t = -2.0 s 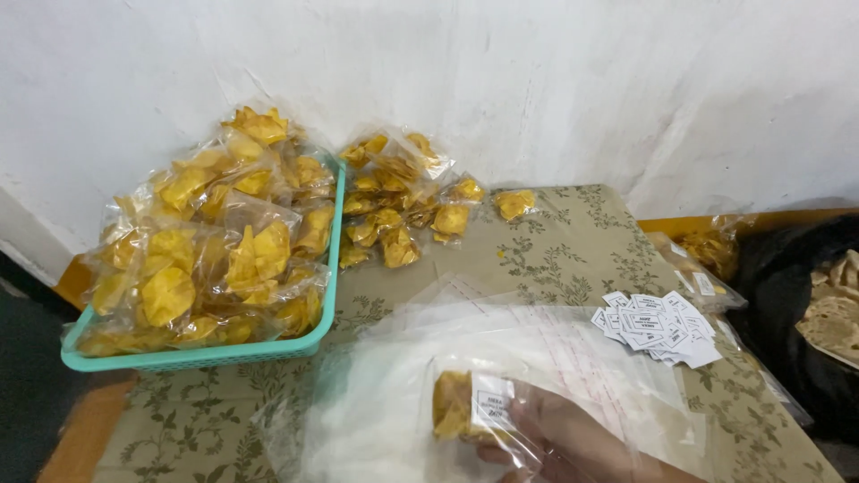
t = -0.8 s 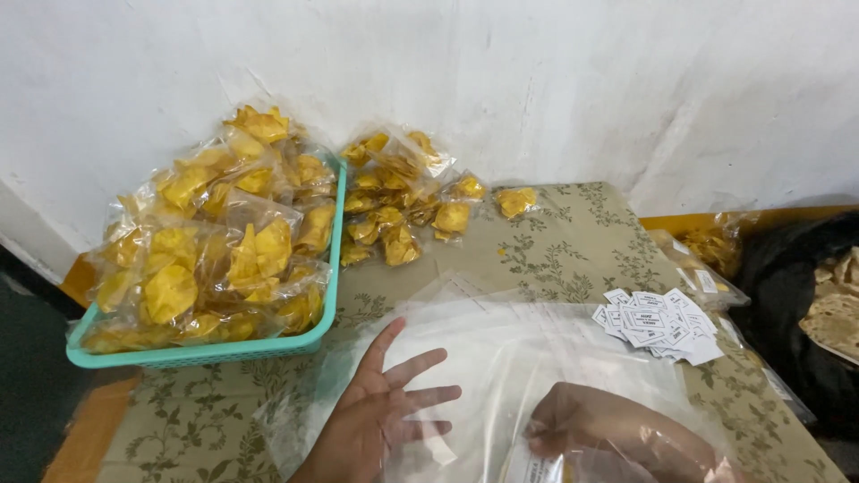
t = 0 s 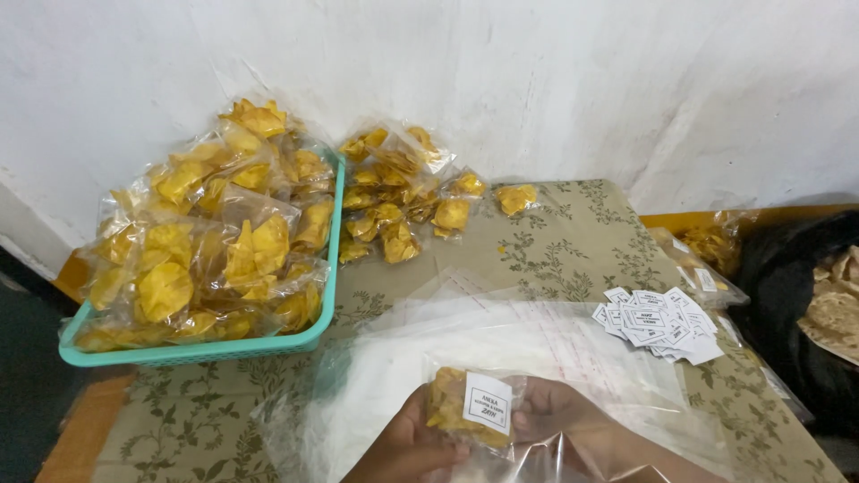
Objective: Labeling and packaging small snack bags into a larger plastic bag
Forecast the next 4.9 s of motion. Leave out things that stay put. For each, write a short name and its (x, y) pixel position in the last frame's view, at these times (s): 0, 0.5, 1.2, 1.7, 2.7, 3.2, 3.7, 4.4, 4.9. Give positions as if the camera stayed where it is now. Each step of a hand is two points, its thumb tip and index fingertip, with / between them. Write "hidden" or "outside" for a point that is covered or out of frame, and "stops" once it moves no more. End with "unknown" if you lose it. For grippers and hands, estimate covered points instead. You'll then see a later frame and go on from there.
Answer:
small labeled bag of yellow chips: (470, 404) (433, 390) (394, 379) (381, 402) stops
small clear bag of yellow chips: (515, 199) (515, 199) (515, 199) (515, 199) (502, 191) (508, 223) (456, 416) (451, 401) (436, 386)
large clear plastic bag: (530, 432) (528, 421) (507, 408) (518, 402) stops
left hand: (466, 442)/(467, 385) (436, 406)/(418, 376) (387, 368)/(359, 342) (414, 399)/(392, 349) (427, 393)/(396, 375) (435, 393)/(405, 357) (442, 408)/(422, 385) (438, 397)/(430, 386) (425, 375)/(418, 375)
right hand: (511, 424)/(484, 405) (506, 412)/(482, 382) (561, 314)/(559, 312) (537, 253)/(535, 254) (527, 174)/(522, 189) (618, 236)/(547, 220) (602, 393)/(541, 416) (575, 317)/(577, 281) (586, 316)/(580, 308)

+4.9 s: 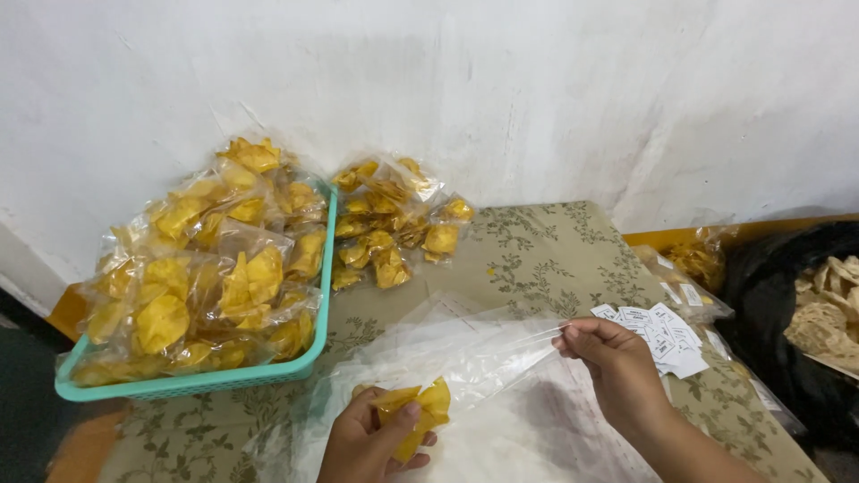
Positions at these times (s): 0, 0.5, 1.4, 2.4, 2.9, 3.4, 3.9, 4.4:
white printed paper label: hidden hidden hidden (621, 306) (627, 299) (598, 311) (545, 362) (511, 408)
left hand: (415, 399)/(410, 399) (416, 406)/(410, 391) (403, 404)/(402, 384) (406, 408)/(404, 389) (408, 409)/(406, 390) (409, 409)/(405, 391) (411, 410)/(406, 392) (426, 423)/(417, 398)
right hand: (570, 335)/(564, 328) (579, 322)/(530, 351) (620, 339)/(634, 319) (619, 301)/(625, 311) (626, 288)/(626, 296) (602, 320)/(589, 295) (597, 342)/(553, 353) (531, 415)/(528, 409)

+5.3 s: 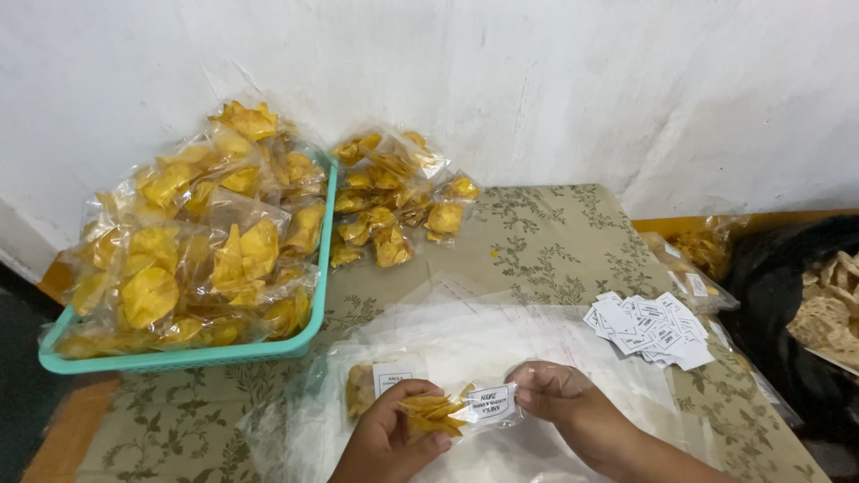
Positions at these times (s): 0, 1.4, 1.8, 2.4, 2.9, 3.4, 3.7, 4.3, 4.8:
small clear bag of yellow chips: (443, 411) (450, 421) (451, 421) (441, 407) (479, 434) (491, 464) (481, 459) (520, 386) (602, 280)
white printed paper label: (489, 402) (488, 419) (477, 423) (458, 412) (473, 442) (491, 476) (483, 469) (534, 383) (615, 274)
left hand: (450, 434)/(442, 396) (460, 445)/(449, 404) (466, 451)/(452, 404) (442, 425)/(432, 398) (455, 452)/(445, 418) (458, 434)/(458, 430) (446, 424)/(443, 425) (444, 427)/(441, 415) (456, 444)/(454, 442)
right hand: (514, 394)/(515, 400) (503, 415)/(494, 410) (508, 415)/(486, 396) (561, 366)/(570, 346) (536, 396)/(528, 396) (508, 418)/(516, 426) (524, 392)/(539, 333) (555, 356)/(547, 338) (642, 262)/(642, 265)

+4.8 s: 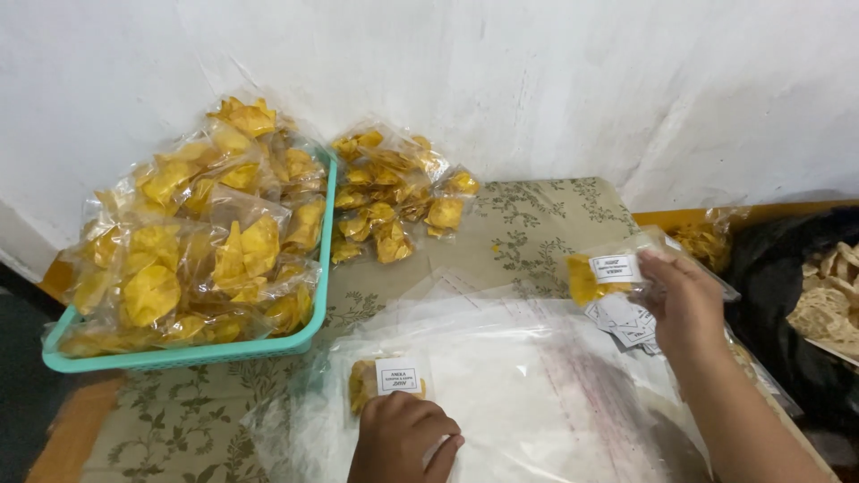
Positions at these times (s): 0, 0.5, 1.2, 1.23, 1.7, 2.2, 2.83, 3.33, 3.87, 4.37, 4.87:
small clear bag of yellow chips: (601, 275) (624, 336) (552, 316) (552, 311) (510, 417) (477, 423) (446, 469) (422, 454) (417, 443) stops
white printed paper label: (615, 268) (630, 320) (570, 308) (568, 303) (526, 403) (484, 410) (450, 468) (419, 450) (425, 435) stops
large clear plastic bag: (507, 402) (510, 403) (506, 393) (506, 391) (506, 400) (511, 406) (525, 420) (526, 423) (531, 410) stops
left hand: (456, 440)/(454, 439) (432, 409)/(430, 408) (445, 423)/(443, 415) (448, 425)/(445, 416) (451, 427)/(450, 423) (471, 452)/(462, 390) (455, 461)/(418, 347) (460, 460)/(419, 348) (460, 454)/(425, 358) (454, 377)/(438, 317) (425, 275)/(401, 243)
right hand: (642, 257)/(642, 260) (635, 289)/(632, 288) (594, 310)/(589, 304) (593, 304)/(588, 298) (557, 386)/(537, 379) (523, 424)/(492, 406) (488, 465)/(476, 413) (455, 466)/(445, 435) (484, 475)/(442, 443) (504, 459)/(462, 400) (511, 454)/(465, 405)

